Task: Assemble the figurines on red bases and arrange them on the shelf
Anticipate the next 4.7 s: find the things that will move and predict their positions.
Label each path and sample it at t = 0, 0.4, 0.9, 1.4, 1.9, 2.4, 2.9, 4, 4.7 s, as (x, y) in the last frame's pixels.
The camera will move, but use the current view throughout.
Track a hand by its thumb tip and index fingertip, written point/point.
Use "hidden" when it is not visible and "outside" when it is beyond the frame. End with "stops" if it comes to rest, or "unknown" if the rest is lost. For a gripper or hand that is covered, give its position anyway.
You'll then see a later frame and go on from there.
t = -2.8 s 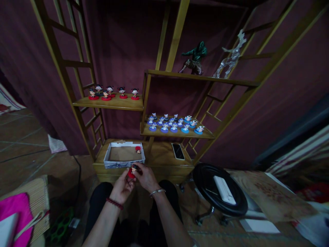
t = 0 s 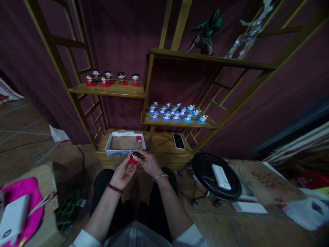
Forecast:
small figurine on red base: (134, 158) (134, 159) (133, 157) (135, 157) (132, 159) (133, 161) (132, 161) (133, 159) (133, 152)
right hand: (135, 159)/(133, 151) (136, 160)/(133, 152) (135, 161)/(133, 149) (135, 165)/(135, 148) (131, 167)/(132, 150) (133, 169)/(132, 152) (131, 169)/(131, 153) (131, 168)/(133, 150) (132, 160)/(135, 142)

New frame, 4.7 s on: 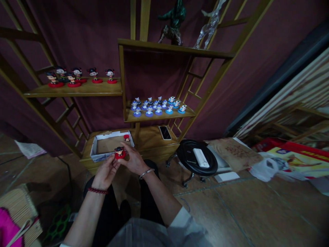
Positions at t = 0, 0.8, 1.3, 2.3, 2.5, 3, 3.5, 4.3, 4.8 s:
small figurine on red base: (119, 152) (114, 143) (109, 139) (106, 134) (105, 133) (103, 130) (95, 122) (88, 97) (88, 83)
left hand: (115, 156)/(116, 153) (112, 151)/(111, 145) (108, 146)/(106, 141) (105, 141)/(103, 135) (105, 141)/(102, 135) (104, 138)/(100, 132) (96, 130)/(93, 124) (86, 108)/(83, 102) (84, 95)/(83, 90)
right hand: (119, 161)/(120, 142) (112, 152)/(114, 131) (109, 148)/(109, 129) (104, 142)/(106, 123) (102, 141)/(105, 123) (101, 138)/(101, 121) (93, 131)/(94, 113) (85, 108)/(84, 88) (85, 92)/(85, 74)

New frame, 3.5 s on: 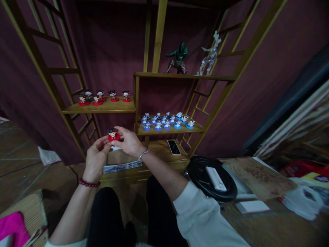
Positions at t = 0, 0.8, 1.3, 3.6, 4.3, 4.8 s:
small figurine on red base: (113, 135) (110, 115) (111, 104) (109, 101) stops
left hand: (114, 142)/(111, 137) (109, 124)/(106, 119) (107, 114)/(106, 109) (106, 113)/(110, 108) (106, 110)/(110, 107) (108, 108)/(110, 108)
right hand: (111, 143)/(112, 127) (108, 124)/(108, 108) (108, 111)/(109, 97) (108, 106)/(111, 97) stops

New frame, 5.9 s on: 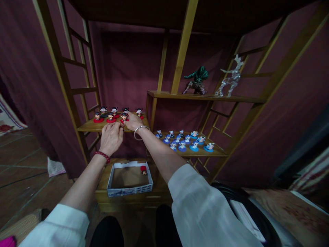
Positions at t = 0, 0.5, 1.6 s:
left hand: (122, 129)/(124, 127) (122, 129)/(124, 128) (126, 146)/(127, 133)
right hand: (124, 122)/(125, 117) (125, 121)/(126, 115) (132, 133)/(126, 124)

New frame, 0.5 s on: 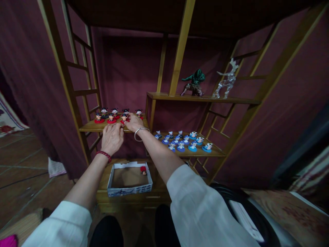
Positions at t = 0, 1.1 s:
left hand: (122, 129)/(124, 128) (126, 146)/(127, 133)
right hand: (125, 122)/(126, 116) (132, 133)/(126, 125)

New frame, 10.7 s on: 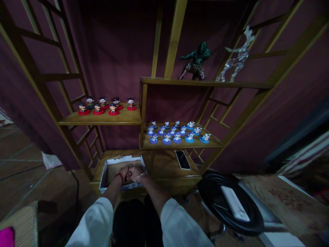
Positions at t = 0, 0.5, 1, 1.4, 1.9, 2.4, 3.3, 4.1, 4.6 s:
small figurine on red base: hidden (127, 174) (130, 180) (133, 179) stops
right hand: (130, 179)/(127, 178) (130, 178)/(128, 173) (132, 181)/(129, 175) (134, 177)/(134, 173) (134, 175)/(135, 172) (136, 174)/(139, 171) (138, 173)/(136, 166) (136, 175)/(133, 166) (136, 175)/(133, 167)

